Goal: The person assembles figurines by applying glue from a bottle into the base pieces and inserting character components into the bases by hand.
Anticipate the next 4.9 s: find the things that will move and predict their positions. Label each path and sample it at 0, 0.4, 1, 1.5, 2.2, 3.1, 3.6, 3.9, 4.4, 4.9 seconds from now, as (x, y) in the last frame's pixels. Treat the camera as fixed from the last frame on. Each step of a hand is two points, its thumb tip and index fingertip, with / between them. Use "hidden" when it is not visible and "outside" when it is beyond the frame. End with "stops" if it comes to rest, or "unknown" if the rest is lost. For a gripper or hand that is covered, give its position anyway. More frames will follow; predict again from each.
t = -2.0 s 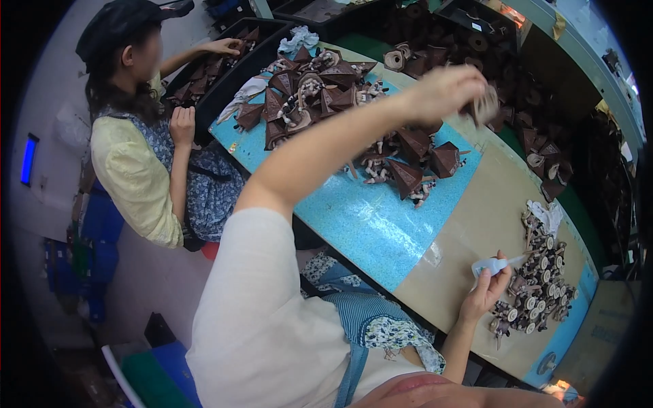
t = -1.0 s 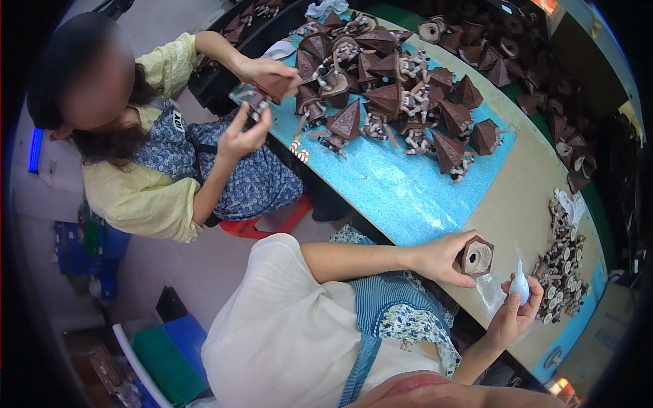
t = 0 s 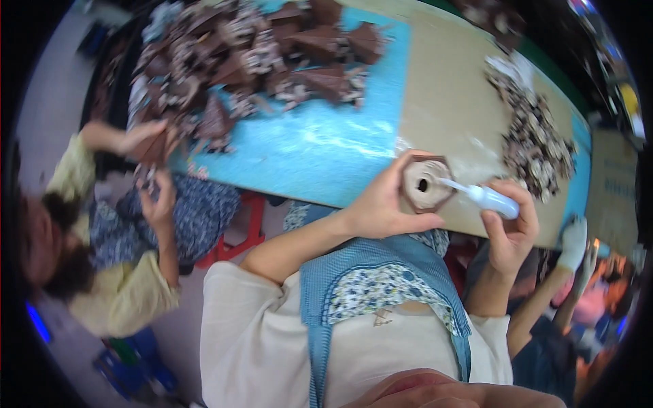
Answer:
brown hexagonal cone piece: (425, 183) (435, 198) (430, 201) (405, 190) (417, 175) (406, 231) (404, 248) (403, 247) (412, 248) (412, 252)
small plastic glue bottle: (492, 200) (485, 225) (477, 227) (476, 131) (456, 134) stops
small warrior figurine with sword: hidden hidden hidden hidden hidden (414, 131) (319, 139) (322, 151) stops
left hand: (438, 230)/(439, 163) (445, 243)/(447, 175) (440, 244)/(443, 177) (407, 218)/(421, 165) (416, 199)/(419, 150) (406, 261)/(410, 203) (402, 283)/(412, 222) (396, 281)/(411, 220) (407, 282)/(423, 221) (403, 283)/(420, 225)
right hand: (485, 209)/(500, 183) (479, 231)/(495, 213) (473, 231)/(486, 216) (466, 139)/(473, 117) (514, 159)/(515, 140) (430, 126)/(415, 119) (339, 140)/(342, 134) (411, 137)/(404, 125) (506, 92)/(507, 75) (499, 105)/(504, 82)

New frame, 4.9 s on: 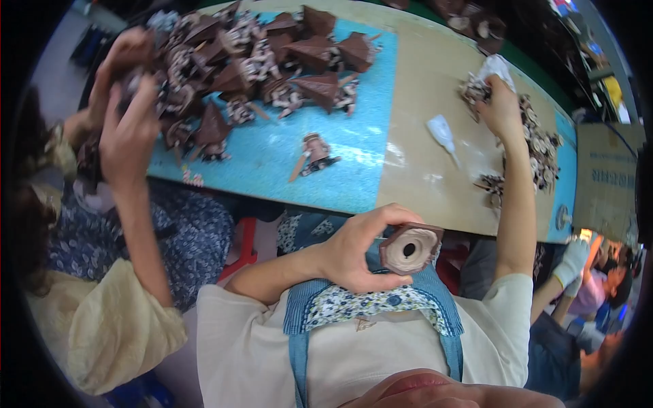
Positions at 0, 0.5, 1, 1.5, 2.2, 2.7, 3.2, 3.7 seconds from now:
brown hexagonal cone piece: (410, 248) (412, 247) (414, 251) (422, 251) (414, 236) (420, 205) (436, 189) (427, 172)
small warrior figurine with sword: (474, 92) (419, 100) (358, 136) stops
white cloth rag: (497, 69) (446, 89) (426, 104) (476, 74) (507, 78) stops
small armored figurine: hidden hidden hidden hidden (494, 199) (494, 199) (498, 217) (478, 200)
left hand: (404, 279)/(416, 220) (407, 279)/(422, 222) (407, 283)/(423, 224) (416, 283)/(433, 227) (417, 273)/(434, 215) (421, 236)/(420, 175) (444, 218)/(434, 166) (432, 184)/(432, 154)
right hand: (480, 103)/(484, 82) (416, 110)/(421, 106) (387, 118)/(389, 120) (525, 54)/(517, 50) (472, 186)/(475, 181) (504, 219)/(515, 201) (487, 222)/(500, 211) (470, 212)/(479, 197)

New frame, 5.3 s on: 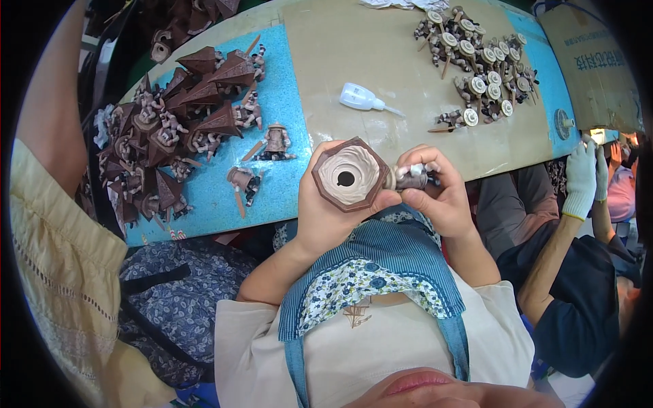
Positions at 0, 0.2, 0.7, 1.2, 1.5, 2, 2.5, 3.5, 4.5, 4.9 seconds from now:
brown hexagonal cone piece: (349, 175) (348, 185) (360, 184) (380, 192) (383, 198) (384, 195) (391, 217) (245, 46) stops
small plastic glue bottle: (361, 98) (361, 98) (361, 98) (361, 98) (361, 98) (361, 98) (361, 98) (361, 98) (392, 183) (470, 177)
small armored figurine: (413, 176) (409, 178) (439, 173) (405, 197) (399, 204) (404, 186) (398, 209) (262, 58) stops
left hand: (395, 203)/(360, 151) (394, 202)/(359, 158) (383, 227)/(363, 157) (403, 222)/(391, 167) (408, 223)/(395, 170) (409, 231)/(403, 178) (383, 248)/(414, 211) (313, 105)/(313, 78) (395, 194)/(391, 130) (403, 176)/(408, 144)
right hand: (405, 192)/(406, 162) (403, 195)/(401, 169) (428, 188)/(432, 158) (409, 209)/(401, 189) (408, 221)/(402, 201) (404, 208)/(394, 177) (412, 201)/(392, 192) (468, 148)/(468, 140) (400, 199)/(397, 167) (458, 194)/(467, 170)

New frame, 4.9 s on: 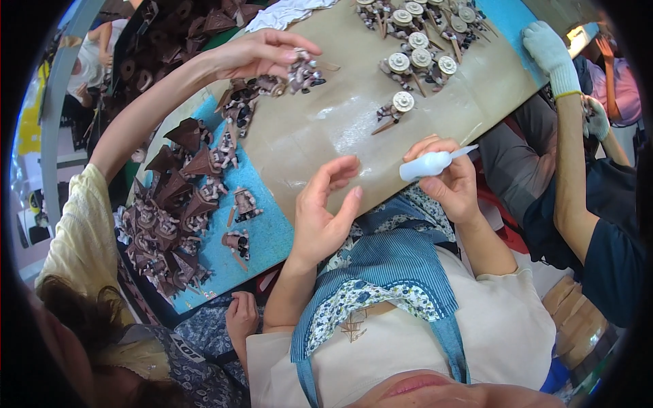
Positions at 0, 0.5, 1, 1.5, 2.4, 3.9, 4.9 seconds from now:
small plastic glue bottle: (428, 165) (445, 144) (398, 143) (401, 137) (398, 146) (381, 156) (415, 160)
small warrior figurine with sword: (237, 243) (237, 243) (237, 243) (238, 243) (277, 159) stops
left hand: (359, 192)/(353, 159) (396, 160)/(387, 129) (321, 214)/(307, 195) (256, 231)/(231, 227) (278, 224)/(261, 216) (287, 188)/(278, 182) (289, 192)/(285, 185)
right hand: (419, 190)/(419, 161) (440, 166)/(439, 128) (391, 161)/(382, 137) (392, 154)/(388, 135) (390, 161)/(387, 142) (378, 170)/(377, 150) (410, 169)/(412, 147)

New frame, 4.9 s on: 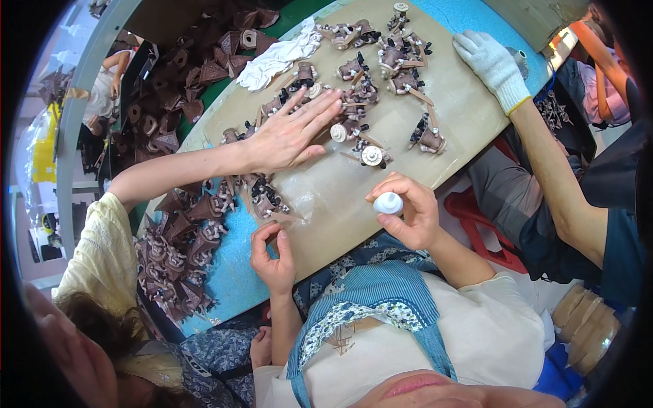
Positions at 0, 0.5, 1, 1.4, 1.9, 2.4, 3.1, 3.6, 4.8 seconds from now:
small plastic glue bottle: (389, 204) (423, 28) (432, 18) (414, 23) (411, 22) (350, 197) (358, 202) (350, 191) (350, 182)
left hand: (281, 232)/(278, 227) (285, 225)/(282, 220) (326, 156)/(319, 137) (351, 129)/(354, 101) (376, 116)/(386, 86) (283, 230)/(279, 227) (337, 276)/(292, 266) (294, 263)/(288, 274) (244, 215)/(245, 213)
right hand: (382, 214)/(382, 195) (420, 31)/(404, 25) (434, 19)/(418, 21) (412, 21)/(401, 28) (413, 25)/(398, 29) (355, 218)/(334, 205) (362, 217)/(346, 196) (346, 208)/(341, 187) (347, 194)/(344, 174)

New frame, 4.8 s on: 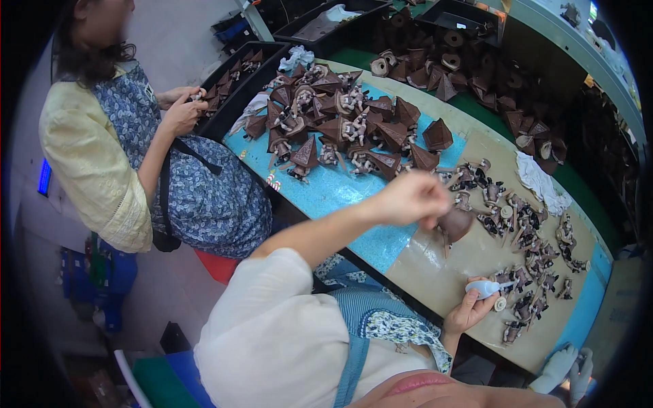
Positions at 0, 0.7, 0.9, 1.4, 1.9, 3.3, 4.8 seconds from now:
small plastic glue bottle: (484, 290) (491, 287) (495, 287) (487, 281) (484, 282) (488, 292) (460, 305)
brown hexagonal cone piece: (453, 223) (425, 251) (418, 247) (410, 242) (500, 45) (427, 265) (431, 277)
left hand: (445, 209)/(443, 208) (427, 260)/(425, 237) (424, 258)/(422, 237) (417, 252)/(422, 230) (514, 32)/outside (427, 292)/(443, 258) (429, 312)/(447, 269)
right hand: (476, 291)/(486, 281) (483, 290)/(497, 277) (488, 289)/(501, 277) (476, 283)/(489, 274) (475, 282)/(487, 276) (490, 298)/(495, 274) (452, 312)/(468, 297)

